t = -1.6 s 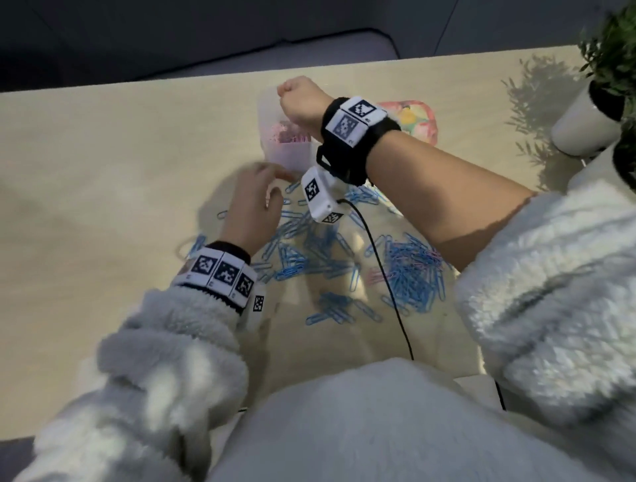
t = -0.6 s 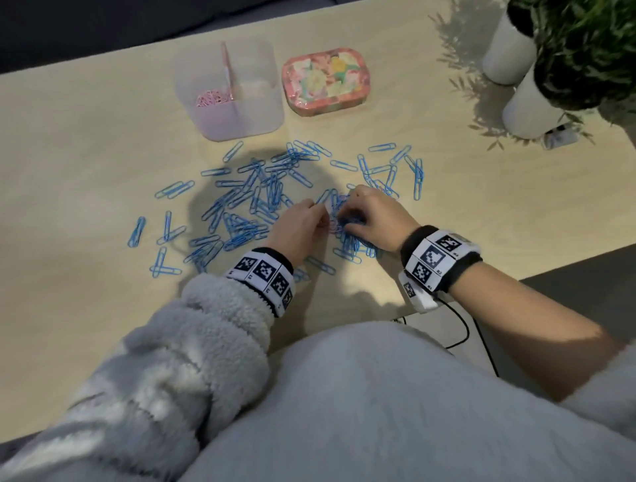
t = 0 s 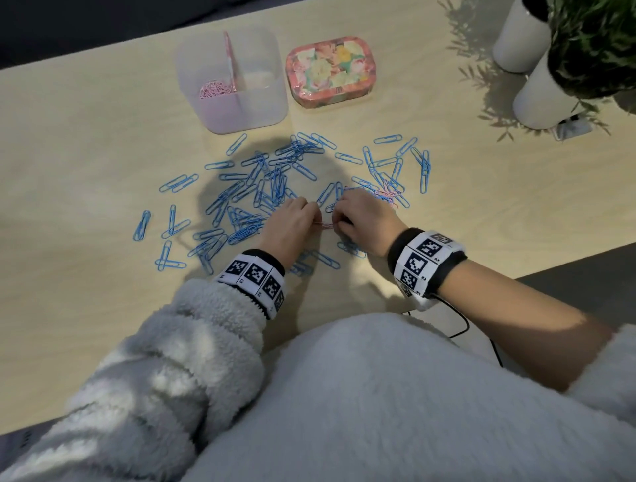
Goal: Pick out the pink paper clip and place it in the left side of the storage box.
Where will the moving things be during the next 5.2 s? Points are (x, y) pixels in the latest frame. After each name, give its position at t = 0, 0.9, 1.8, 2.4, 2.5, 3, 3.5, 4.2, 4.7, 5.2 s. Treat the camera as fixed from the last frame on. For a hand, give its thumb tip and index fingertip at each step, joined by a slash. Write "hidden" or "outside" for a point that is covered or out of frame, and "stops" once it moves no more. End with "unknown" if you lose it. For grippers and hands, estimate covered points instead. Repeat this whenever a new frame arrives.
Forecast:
bunch of pink paper clips: (386, 195) (353, 198) (361, 185) hidden hidden hidden hidden (400, 186) (395, 180) (306, 98)
left hand: (315, 221)/(315, 217) (334, 203)/(325, 201) (344, 190)/(339, 185) (327, 166)/(321, 165) (329, 169)/(319, 161) (331, 192)/(329, 189) (333, 165)/(332, 170) (375, 202)/(368, 195) (362, 193)/(356, 194) (295, 184)/(294, 192)
right hand: (340, 221)/(338, 225) (354, 196)/(365, 204) (361, 190)/(361, 185) (358, 203)/(361, 205) (356, 205)/(359, 206) (396, 167)/(390, 164) (369, 189)/(374, 193) (389, 198)/(401, 205) (390, 186)/(393, 190) (293, 85)/(282, 82)

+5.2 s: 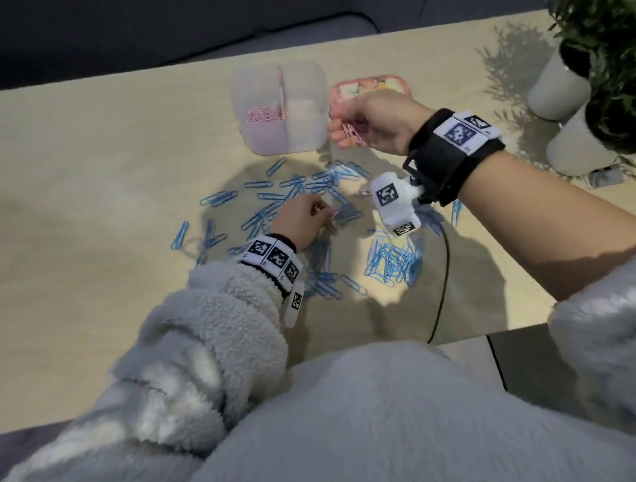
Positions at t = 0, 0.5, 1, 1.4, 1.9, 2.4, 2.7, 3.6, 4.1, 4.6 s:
pink paper clip: hidden hidden hidden hidden (397, 226) (390, 229) (428, 212) hidden hidden hidden
left hand: (331, 209)/(328, 216) (254, 160)/(258, 163) (269, 98)/(263, 92) (356, 183)/(363, 178) (373, 229)/(374, 212) (376, 247)/(365, 242) (358, 226)/(354, 225) (359, 228)/(357, 224) (387, 195)/(391, 206) (412, 216)/(408, 214)
right hand: (343, 119)/(334, 117) (271, 65)/(273, 59) (423, 162)/(414, 156) (422, 226)/(410, 216) (433, 232)/(423, 233) (393, 229)/(393, 231) (438, 216)/(426, 212) (422, 228)/(426, 223) (436, 246)/(440, 251) (434, 204)/(431, 208)

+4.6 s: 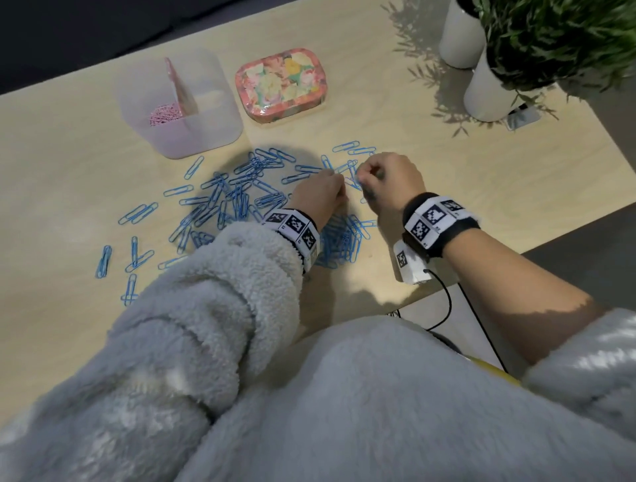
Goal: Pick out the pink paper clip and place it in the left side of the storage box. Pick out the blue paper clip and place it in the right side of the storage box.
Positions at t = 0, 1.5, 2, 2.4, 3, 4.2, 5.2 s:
bunch of blue paper clips: hidden hidden hidden (364, 170) (364, 170) (276, 160) (229, 122)
bunch of blue paper clips: hidden hidden hidden hidden hidden (239, 208) (205, 85)
left hand: (343, 192)/(340, 190) (113, 125)/(123, 103) (231, 263)/(234, 258) (306, 284)/(321, 262) (285, 265)/(291, 242) (239, 215)/(241, 204) (199, 76)/(196, 74)
right hand: (361, 176)/(360, 180) (183, 85)/(155, 86) (197, 123)/(180, 130) (338, 261)/(333, 223) (400, 176)/(388, 173) (281, 174)/(284, 160) (333, 115)/(333, 128)

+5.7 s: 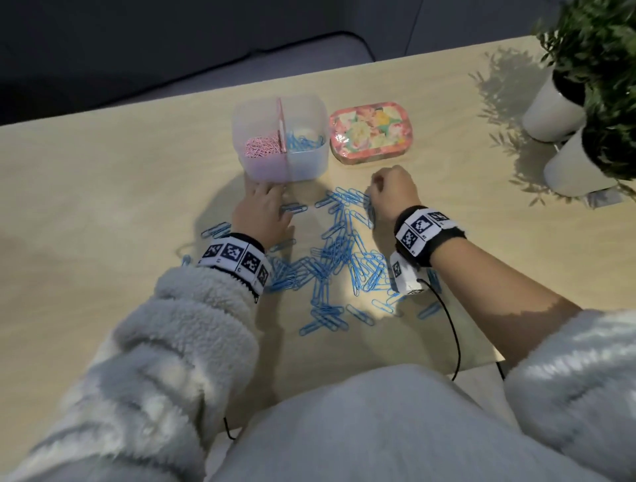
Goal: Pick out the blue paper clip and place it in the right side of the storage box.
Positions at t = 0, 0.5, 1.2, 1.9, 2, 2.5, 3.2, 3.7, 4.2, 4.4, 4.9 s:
bunch of blue paper clips: (348, 199) (323, 217) (304, 121) hidden hidden hidden hidden hidden hidden hidden hidden
bunch of blue paper clips: hidden (307, 216) (308, 224) (311, 128) (310, 120) (305, 140) hidden hidden hidden hidden hidden
bunch of blue paper clips: hidden hidden hidden hidden hidden (360, 244) (357, 214) (305, 92) hidden hidden hidden
bunch of blue paper clips: hidden hidden hidden hidden hidden (337, 250) (324, 241) (323, 235) (303, 113) (310, 122) (307, 140)
left hand: (288, 211)/(284, 192) (293, 219)/(299, 209) (289, 227)/(298, 218) (302, 132)/(306, 118) (310, 127)/(307, 107) (338, 277)/(338, 225) (319, 246)/(320, 233) (313, 238)/(317, 231) (295, 119)/(291, 111) (308, 120)/(301, 124) (354, 272)/(332, 237)
right hand: (375, 185)/(376, 189) (330, 221)/(329, 214) (301, 124)/(320, 120) (413, 194)/(402, 191) (401, 197)/(394, 195) (351, 263)/(358, 227) (363, 226)/(363, 226) (308, 104)/(313, 98) (358, 124)/(339, 129) (393, 183)/(379, 192) (418, 299)/(428, 257)

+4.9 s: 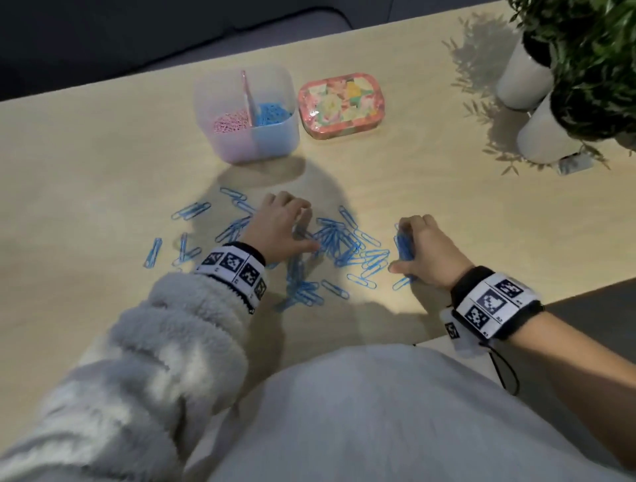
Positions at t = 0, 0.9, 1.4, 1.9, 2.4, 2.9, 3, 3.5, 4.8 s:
bunch of blue paper clips: (404, 244) (352, 230) (337, 232) (320, 136) (266, 110) hidden hidden hidden hidden
bunch of blue paper clips: (338, 241) (333, 236) (323, 236) (309, 230) (283, 129) (280, 98) (282, 116) hidden hidden
bunch of blue paper clips: hidden hidden hidden (350, 236) (350, 236) (350, 236) (350, 236) (350, 236) (377, 222)
left hand: (326, 247)/(305, 214) (338, 258)/(331, 223) (323, 243)/(327, 226) (308, 238)/(308, 225) (283, 144)/(281, 140) (268, 105)/(276, 95) (262, 104)/(273, 90) (344, 240)/(341, 214) (304, 232)/(313, 234)
right hand: (392, 272)/(402, 230) (351, 255)/(349, 206) (347, 226)/(336, 218) (324, 143)/(317, 140) (298, 76)/(279, 72) (401, 212)/(391, 212) (401, 223)/(398, 223) (384, 245)/(380, 242) (373, 234)/(363, 233)

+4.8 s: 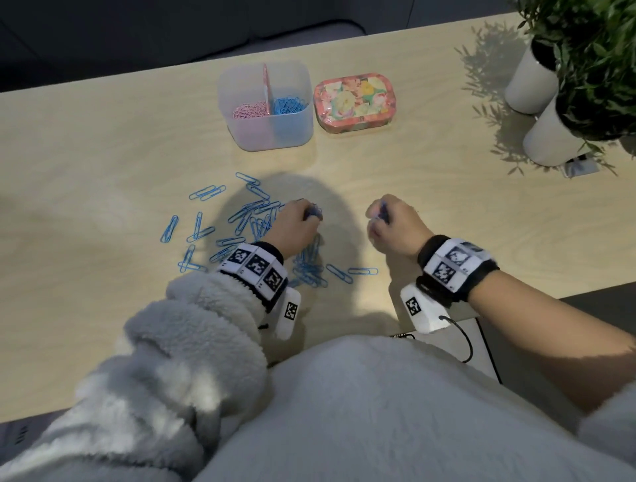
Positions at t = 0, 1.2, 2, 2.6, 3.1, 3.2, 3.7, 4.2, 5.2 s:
bunch of blue paper clips: (383, 211) (303, 87) hidden hidden hidden hidden hidden hidden hidden
bunch of blue paper clips: (314, 212) (265, 138) hidden hidden hidden hidden hidden hidden hidden
bunch of blue paper clips: hidden (307, 269) (307, 269) (297, 232) (309, 216) (305, 195) (286, 102) hidden hidden
bunch of blue paper clips: hidden hidden (285, 228) (279, 234) (284, 228) (283, 226) (274, 145) (294, 75) hidden
bunch of blue paper clips: hidden hidden hidden hidden (317, 236) (317, 236) (317, 236) (317, 236) (298, 235)
left hand: (313, 216)/(321, 219) (269, 135)/(270, 138) (300, 221)/(286, 204) (277, 245)/(275, 223) (278, 229)/(282, 218) (275, 226)/(281, 214) (276, 143)/(277, 127) (294, 83)/(291, 69) (285, 248)/(271, 211)
right hand: (379, 223)/(369, 221) (296, 72)/(295, 67) (343, 260)/(338, 221) (294, 245)/(286, 218) (314, 216)/(309, 212) (313, 198)/(310, 192) (289, 88)/(297, 83) (368, 167)/(369, 179) (310, 258)/(319, 218)

